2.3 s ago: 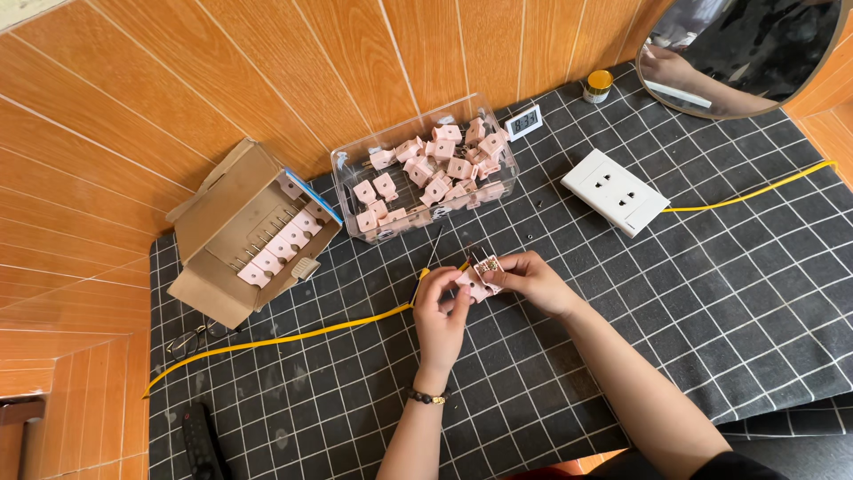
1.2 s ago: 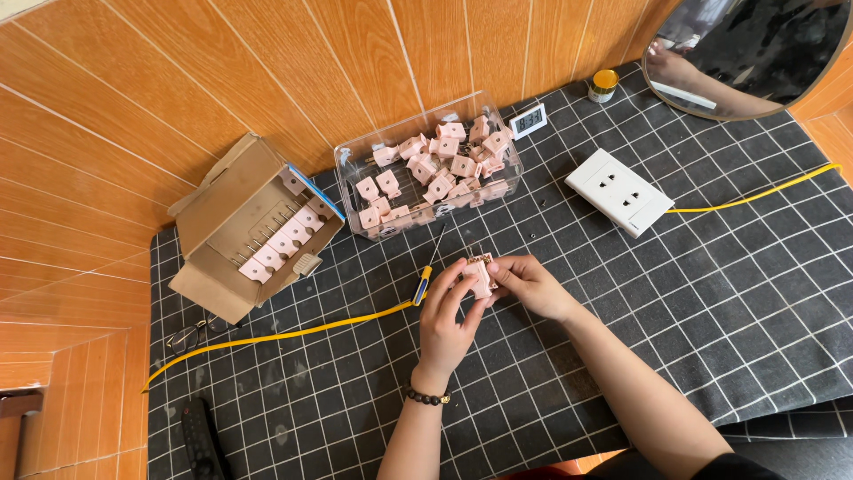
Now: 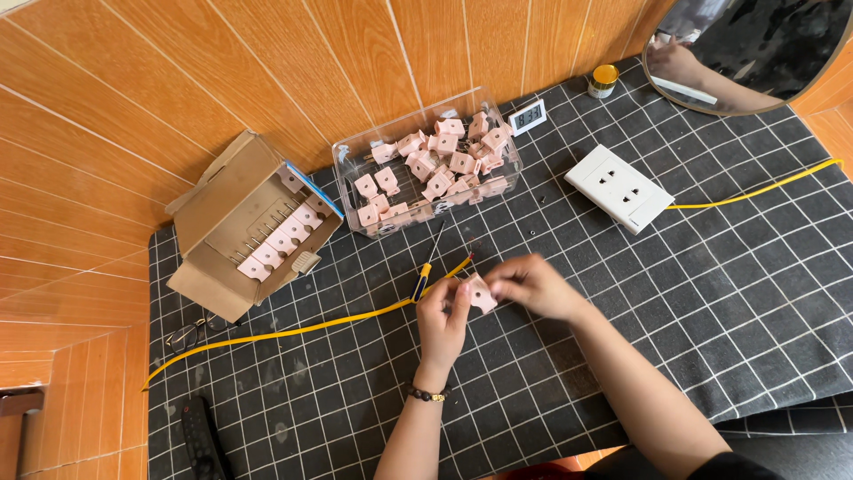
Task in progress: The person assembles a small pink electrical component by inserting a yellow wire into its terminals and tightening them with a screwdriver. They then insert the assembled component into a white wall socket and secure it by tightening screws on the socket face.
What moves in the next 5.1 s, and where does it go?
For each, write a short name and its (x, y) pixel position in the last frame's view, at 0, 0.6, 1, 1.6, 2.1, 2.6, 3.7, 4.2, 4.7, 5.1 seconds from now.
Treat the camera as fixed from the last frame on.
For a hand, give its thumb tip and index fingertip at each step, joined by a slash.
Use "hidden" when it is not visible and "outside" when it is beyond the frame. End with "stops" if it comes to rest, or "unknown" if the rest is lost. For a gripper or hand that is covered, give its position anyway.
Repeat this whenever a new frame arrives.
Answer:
pink electrical plug: (480, 293) (479, 293) (482, 292) (482, 295) (474, 290) (476, 290) (534, 210) (501, 263) (517, 227) (512, 237)
right hand: (484, 287)/(481, 293) (532, 236)/(533, 230) (540, 234)/(543, 231) (482, 283)/(482, 273) (479, 298)/(471, 269) (474, 307)/(466, 277) (534, 220)/(538, 200) (505, 272)/(495, 255) (517, 238)/(520, 221) (513, 248)/(509, 228)

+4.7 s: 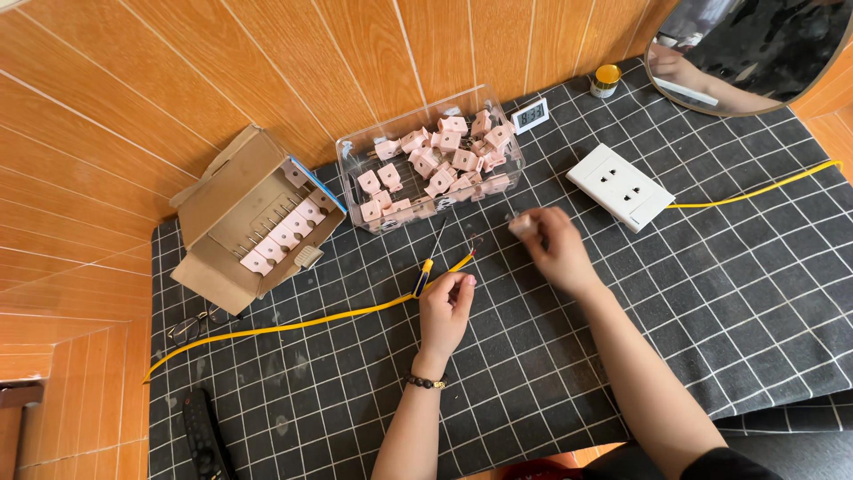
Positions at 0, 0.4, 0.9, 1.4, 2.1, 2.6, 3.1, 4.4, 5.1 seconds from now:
pink electrical plug: (521, 225) (516, 235) (519, 232) (498, 244) (476, 266) (476, 268) (511, 230) stops
yellow and blue screwdriver: (426, 269) (426, 269) (426, 269) (426, 269) (426, 269) (426, 269) (430, 266) (465, 281) (468, 274)
left hand: (471, 278)/(474, 285) (481, 282)/(482, 285) (484, 288)/(492, 282) (490, 282)/(485, 279) (472, 274)/(472, 270) (471, 277)/(444, 248) (422, 271)/(421, 258) (473, 286)/(464, 273) (467, 278)/(467, 268)
right hand: (521, 236)/(523, 219) (517, 246)/(513, 225) (514, 236)/(515, 220) (494, 256)/(497, 233) (476, 284)/(475, 253) (474, 287)/(471, 255) (505, 246)/(510, 217) (507, 244)/(518, 213) (509, 241)/(519, 216)

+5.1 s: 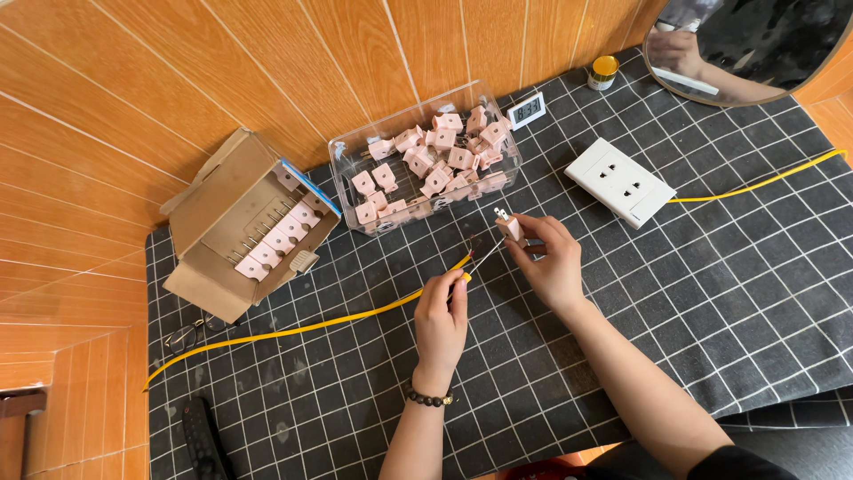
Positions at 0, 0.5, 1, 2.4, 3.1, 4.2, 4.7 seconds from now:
left hand: (463, 281)/(463, 270) (453, 281)/(450, 265) (461, 278)/(457, 262) (451, 283)/(446, 264) (465, 286)/(472, 272) (460, 282)/(465, 268) (479, 291)/(474, 277)

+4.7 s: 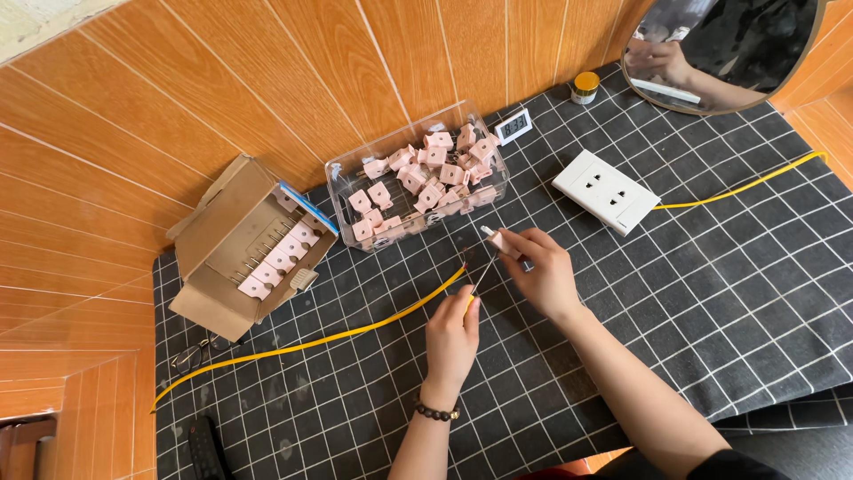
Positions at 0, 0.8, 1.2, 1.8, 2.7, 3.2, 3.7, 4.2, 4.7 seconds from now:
pink electrical plug: (501, 241) (511, 230) (507, 231) (505, 236) (504, 239) (464, 282) (259, 249) (275, 218) (271, 213)
yellow and blue screwdriver: (471, 299) (470, 298) (471, 299) (474, 303) (468, 293) (455, 314) (467, 308) stops
left hand: (477, 301)/(472, 287) (475, 305)/(472, 285) (474, 307)/(469, 288) (476, 303)/(476, 284) (475, 295)/(469, 281) (473, 291)/(465, 270) (282, 246)/(260, 242) (282, 216)/(272, 215) (270, 236)/(251, 224)
right hand: (504, 254)/(502, 233) (507, 244)/(512, 216) (504, 246)/(510, 217) (499, 252)/(510, 221) (506, 252)/(507, 228) (471, 296)/(472, 267) (460, 304)/(456, 289) (461, 304)/(455, 298) (461, 302)/(453, 297)

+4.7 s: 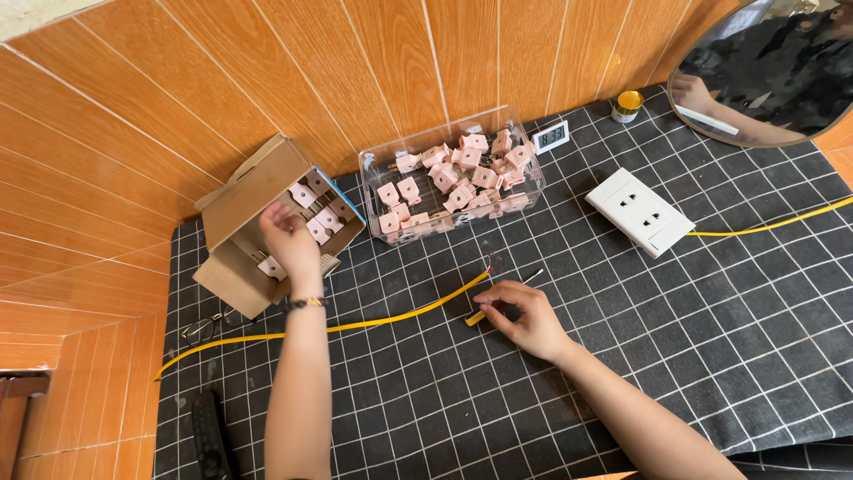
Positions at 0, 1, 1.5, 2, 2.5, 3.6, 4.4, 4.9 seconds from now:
yellow and blue screwdriver: (485, 312) (485, 312) (485, 312) (468, 280) (468, 299) (472, 302) (468, 299) (466, 293)
pink electrical plug: (409, 189) (408, 182) (499, 275) (537, 246) (533, 248) (530, 251) (521, 254) (522, 252)
left hand: (293, 219)/(276, 205) (412, 195)/(403, 171) (478, 277)/(477, 273) (462, 290)/(467, 276) (475, 304)/(470, 287) (478, 307)/(473, 290) (469, 305)/(469, 292) (465, 297)/(468, 286)
right hand: (481, 305)/(474, 300) (488, 294)/(482, 286) (494, 293)/(495, 262) (548, 245)/(534, 228) (551, 253)/(525, 234) (548, 252)/(521, 240) (534, 259)/(518, 243) (523, 265)/(523, 246)

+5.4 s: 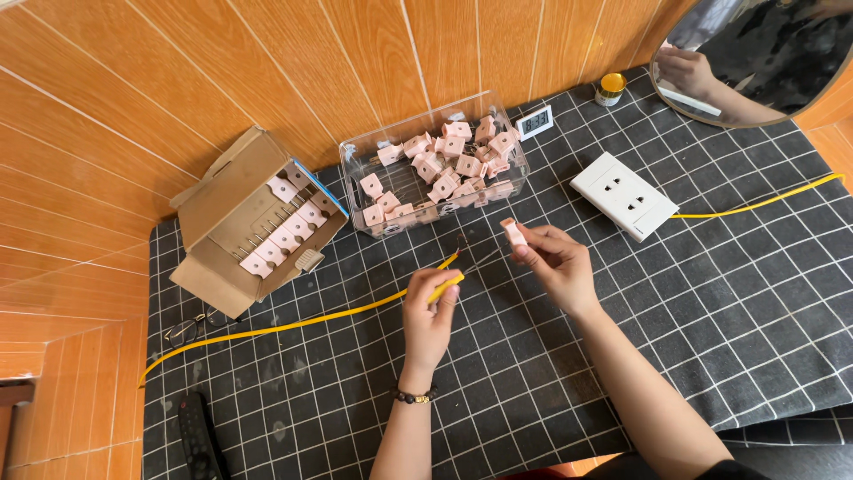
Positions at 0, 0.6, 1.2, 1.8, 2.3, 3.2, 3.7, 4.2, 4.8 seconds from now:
left hand: (454, 285)/(457, 272) (437, 280)/(447, 272) (447, 282)/(451, 275) stops

